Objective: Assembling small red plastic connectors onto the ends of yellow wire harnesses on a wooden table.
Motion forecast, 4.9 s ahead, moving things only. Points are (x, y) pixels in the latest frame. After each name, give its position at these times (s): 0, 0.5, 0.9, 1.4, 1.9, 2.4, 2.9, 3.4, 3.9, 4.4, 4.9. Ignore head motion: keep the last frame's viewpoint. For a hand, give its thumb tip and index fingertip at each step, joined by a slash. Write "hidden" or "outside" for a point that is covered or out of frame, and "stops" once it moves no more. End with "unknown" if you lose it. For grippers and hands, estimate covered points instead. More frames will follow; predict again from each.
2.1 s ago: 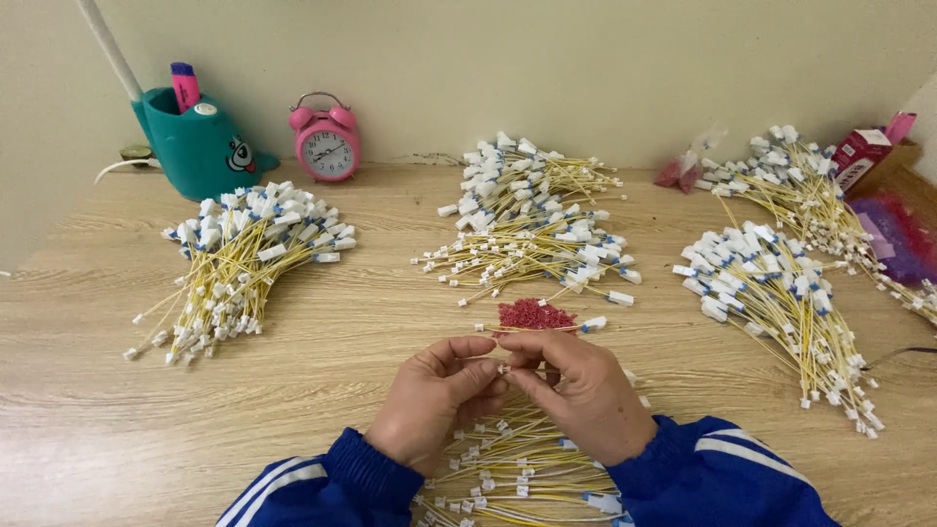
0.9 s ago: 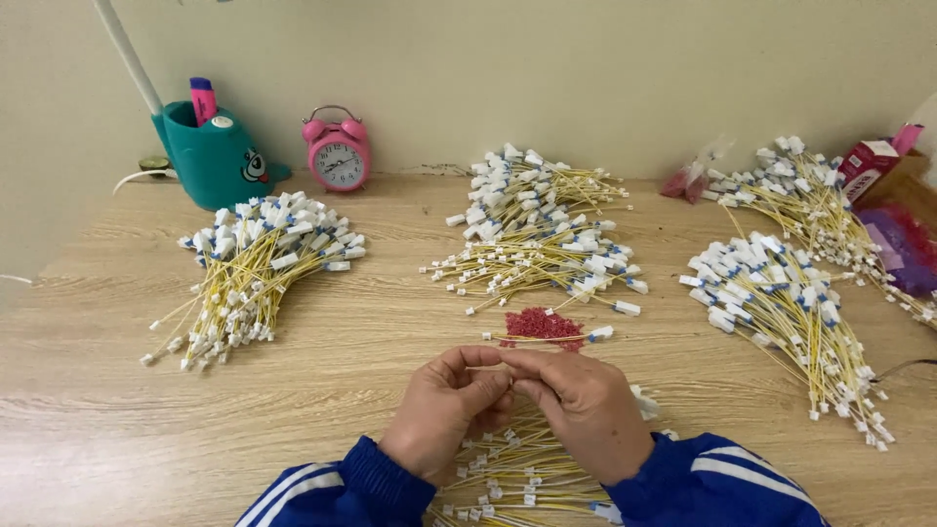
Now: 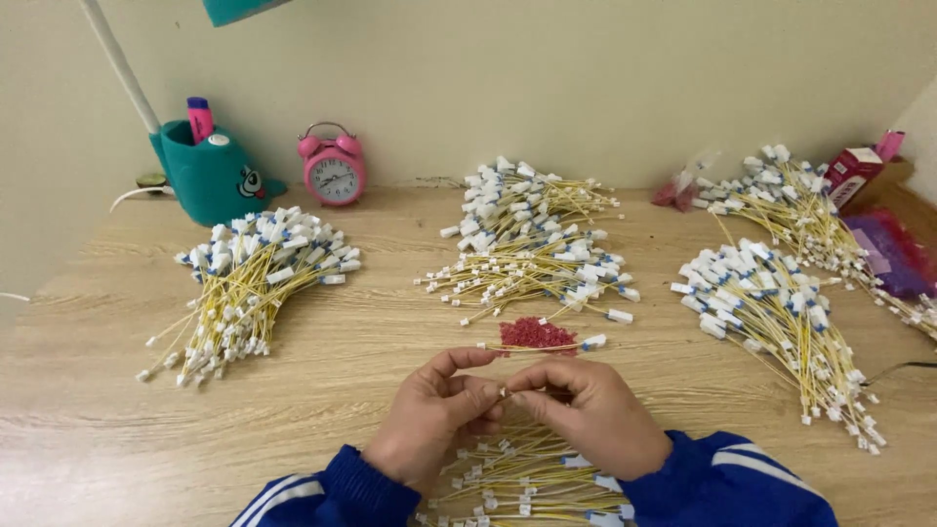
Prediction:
yellow wire harness with white plugs: (542, 348) (542, 348) (543, 348) (544, 343) (535, 359) (543, 375) (537, 395) (534, 399) (549, 406) (564, 405) (566, 405)
left hand: (495, 387)/(492, 362) (503, 394)/(503, 369) (516, 439)/(514, 403) (477, 372)/(467, 346) (474, 371)/(484, 358) (479, 379)/(483, 368) (492, 386)/(498, 383) (489, 386)/(496, 382) (497, 392)/(500, 385) (500, 393)/(496, 377) (500, 401)/(497, 378)
right hand: (516, 396)/(507, 393) (513, 398)/(508, 400) (564, 352)/(567, 345) (571, 344)/(573, 351) (563, 358)/(565, 358) (568, 383)/(570, 378) (549, 372)/(559, 374) (548, 361)/(555, 371) (528, 393)/(521, 376) (514, 403)/(512, 396) (507, 406)/(510, 402)

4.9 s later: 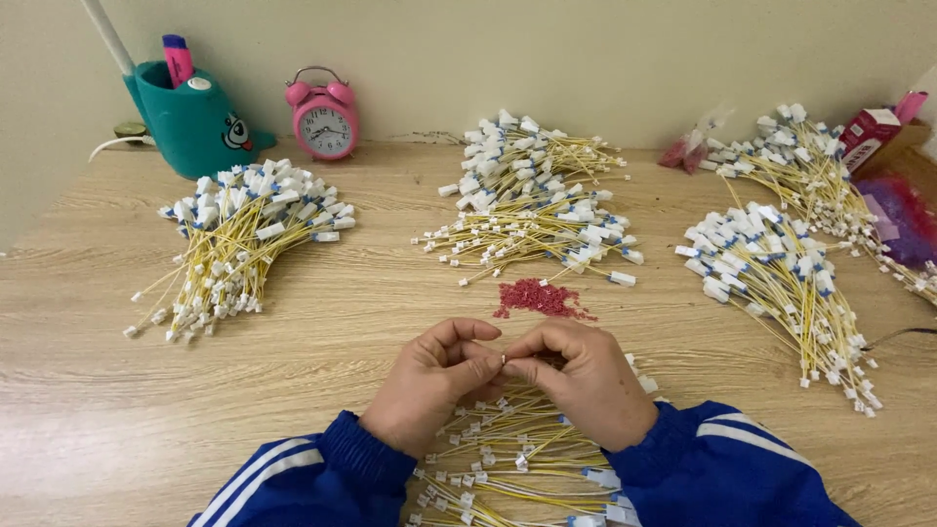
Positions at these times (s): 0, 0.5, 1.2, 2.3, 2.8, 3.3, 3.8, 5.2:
yellow wire harness with white plugs: (586, 268) (586, 268) (586, 268) (558, 299) (547, 363) (547, 366) (547, 367) (565, 359)
left hand: (497, 361)/(494, 338) (492, 360)/(488, 336) (503, 376)/(503, 338) (485, 334)/(492, 317) (491, 350)/(493, 360) (484, 348)/(483, 356) (487, 349)/(483, 360) (490, 354)/(482, 342)
right hand: (504, 365)/(508, 361) (505, 371)/(504, 358) (515, 373)/(502, 372) (534, 308)/(530, 294) (571, 318)/(560, 317) (596, 333)/(600, 333) (597, 319)/(596, 328) (504, 365)/(499, 354)

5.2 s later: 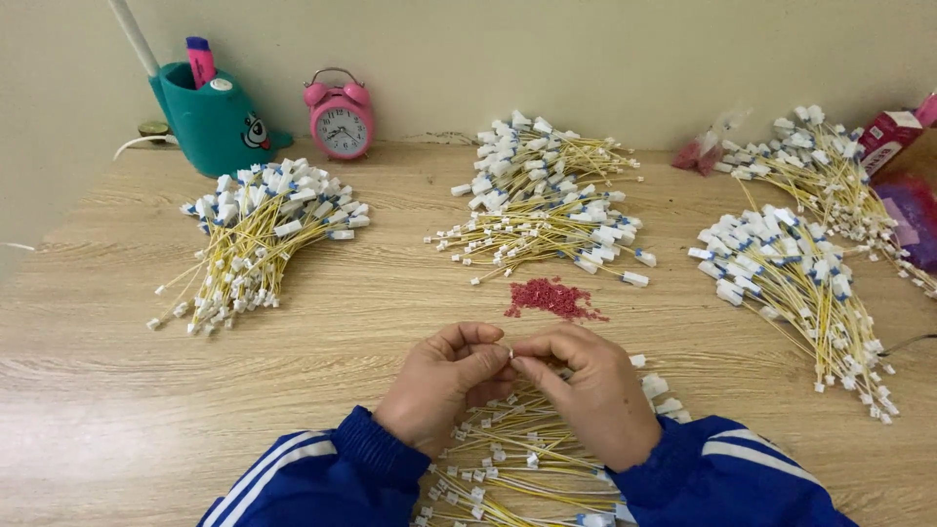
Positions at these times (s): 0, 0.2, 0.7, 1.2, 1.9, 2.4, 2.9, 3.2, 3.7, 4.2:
yellow wire harness with white plugs: (589, 262) (589, 262) (589, 262) (589, 262) (589, 262) (592, 260) (552, 325) (559, 326) (572, 338) (576, 355)
left hand: (501, 352)/(494, 341) (504, 353)/(498, 339) (507, 362)/(500, 338) (506, 365)/(504, 337) (512, 386)/(520, 378) (484, 331)/(492, 315) (484, 332)/(493, 322) (487, 337)/(493, 328) (488, 344)/(491, 338) (494, 348)/(493, 347)
right hand: (516, 363)/(511, 352) (518, 364)/(510, 354) (517, 372)/(515, 365) (523, 370)/(516, 365) (599, 285)/(595, 279) (613, 275)/(613, 279) (593, 332)/(599, 327) (597, 338)/(606, 331) (599, 361)/(606, 358) (614, 318)/(614, 317)

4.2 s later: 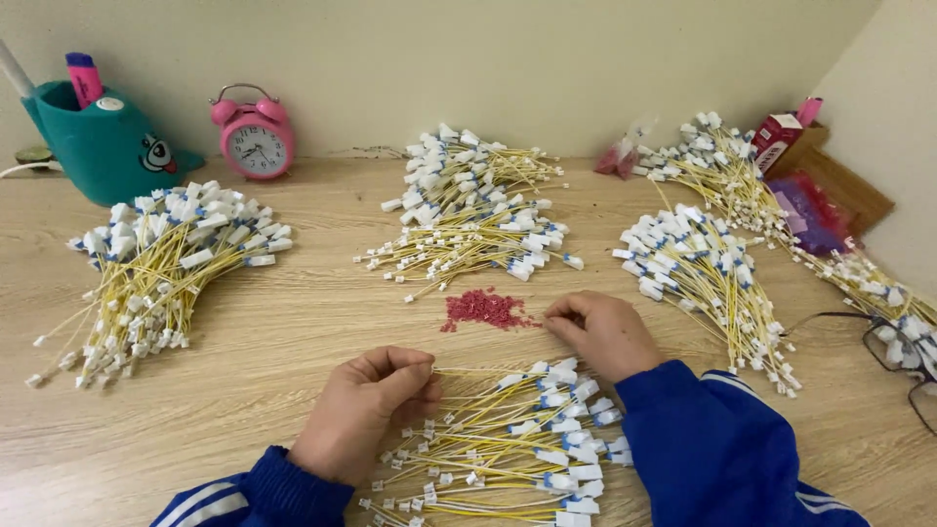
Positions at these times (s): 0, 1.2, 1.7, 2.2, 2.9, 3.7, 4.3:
right hand: (547, 324)/(548, 322) (544, 317)/(543, 317) (539, 311)/(547, 323) (520, 325)/(513, 319) (462, 368)/(455, 364) (449, 377)/(429, 343) (447, 377)/(442, 352)

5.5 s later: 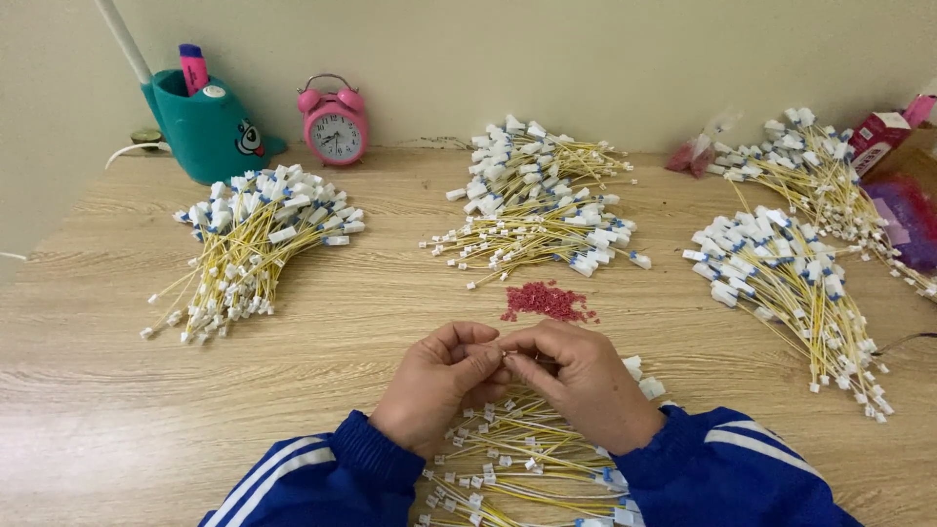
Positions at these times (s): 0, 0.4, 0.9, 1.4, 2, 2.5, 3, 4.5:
yellow wire harness with white plugs: (594, 244) (594, 244) (594, 244) (594, 244) (594, 244) (594, 244) (594, 244) (541, 315)
left hand: (496, 352)/(492, 340) (498, 352)/(499, 348) (493, 350)/(488, 332) (491, 347)/(483, 327) (491, 350)/(485, 326) (495, 353)/(492, 325) (507, 368)/(510, 336) (470, 327)/(472, 304)
right hand: (507, 361)/(496, 353) (510, 359)/(500, 352) (508, 359)/(498, 352) (511, 355)/(507, 348) (511, 355)/(507, 352) (519, 359)/(510, 352) (523, 369)/(520, 375) (572, 322)/(571, 314)

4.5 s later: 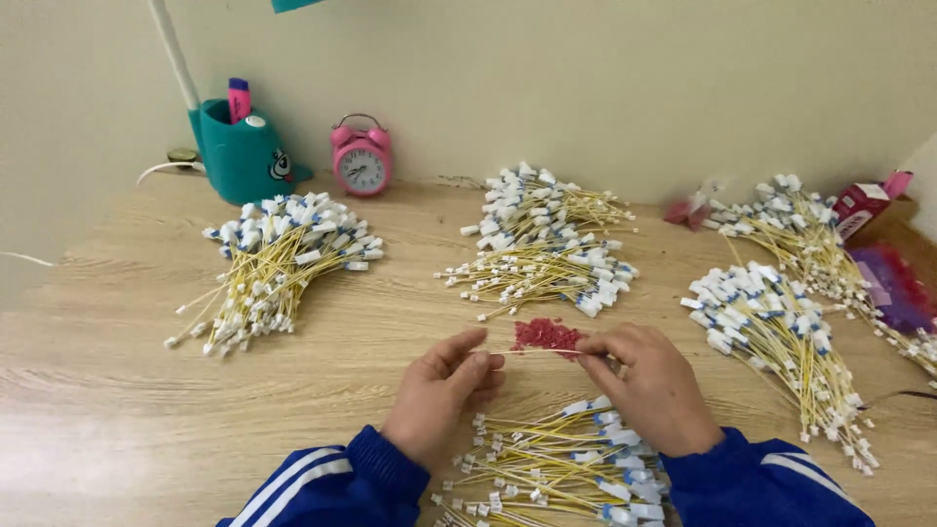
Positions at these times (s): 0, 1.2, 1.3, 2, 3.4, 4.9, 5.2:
yellow wire harness with white plugs: (550, 350) (563, 397) (562, 398) (560, 401) (554, 393) (572, 392) (574, 392)
left hand: (483, 358)/(483, 336) (501, 371)/(496, 384) (500, 369)/(503, 378) (500, 372)/(505, 381) (501, 370)/(502, 376) (496, 376)/(494, 358) (497, 376)/(496, 357)
right hand: (579, 359)/(578, 352) (614, 353)/(607, 349) (613, 349)/(607, 349) (605, 357)/(606, 365) (534, 391)/(529, 388) (510, 384)/(505, 379) (510, 385)/(504, 383)

